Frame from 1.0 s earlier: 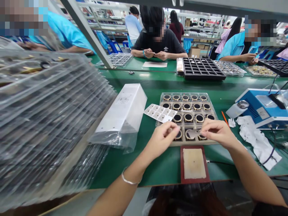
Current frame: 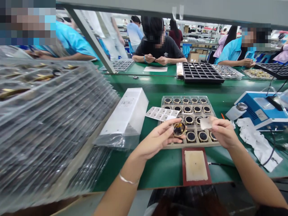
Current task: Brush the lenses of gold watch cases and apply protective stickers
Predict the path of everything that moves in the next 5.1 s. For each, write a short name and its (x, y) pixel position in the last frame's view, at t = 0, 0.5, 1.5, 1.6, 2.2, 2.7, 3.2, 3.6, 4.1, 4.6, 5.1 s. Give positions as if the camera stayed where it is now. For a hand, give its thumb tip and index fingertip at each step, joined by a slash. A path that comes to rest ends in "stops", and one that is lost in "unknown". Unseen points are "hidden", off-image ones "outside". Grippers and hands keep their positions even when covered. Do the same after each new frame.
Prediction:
gold watch case: (179, 129) (183, 135) (182, 133) (183, 133) (183, 136) (184, 134) (185, 134) (185, 133) (186, 135) (188, 136) (188, 137)
translucent protective sticker: (206, 124) (202, 126) (195, 129) (194, 130) (194, 128) (193, 129) (194, 128) (194, 129) (193, 132) (189, 136) (188, 137)
left hand: (177, 128)/(182, 121) (182, 132)/(184, 128) (185, 138)/(176, 131) (186, 139)/(181, 131) (186, 140)/(183, 133) (183, 135)/(185, 127) (186, 136)/(186, 127) (186, 139)/(187, 124) (186, 140)/(188, 126) (187, 142)/(189, 125) (187, 142)/(188, 126)
right hand: (212, 127)/(211, 130) (208, 130)/(207, 133) (200, 133)/(200, 135) (200, 133)/(200, 135) (200, 131)/(201, 133) (199, 132)/(199, 133) (200, 131)/(200, 132) (200, 132)/(200, 133) (199, 134)/(199, 135) (195, 138)/(194, 139) (195, 139)/(194, 140)

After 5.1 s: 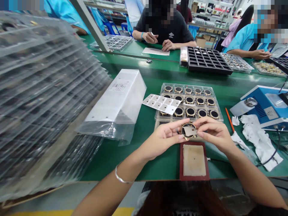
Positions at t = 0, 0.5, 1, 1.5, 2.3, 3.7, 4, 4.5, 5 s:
translucent protective sticker: (190, 131) (199, 122) (199, 122) (190, 130) (216, 111) (190, 131) (190, 131) (193, 128) (188, 132)
right hand: (197, 133)/(196, 135) (207, 125)/(206, 127) (206, 125)/(205, 127) (196, 133)/(196, 134) (220, 116)/(220, 118) (197, 133)/(196, 136) (196, 133)/(195, 136) (200, 131)/(199, 133) (196, 134)/(194, 137)

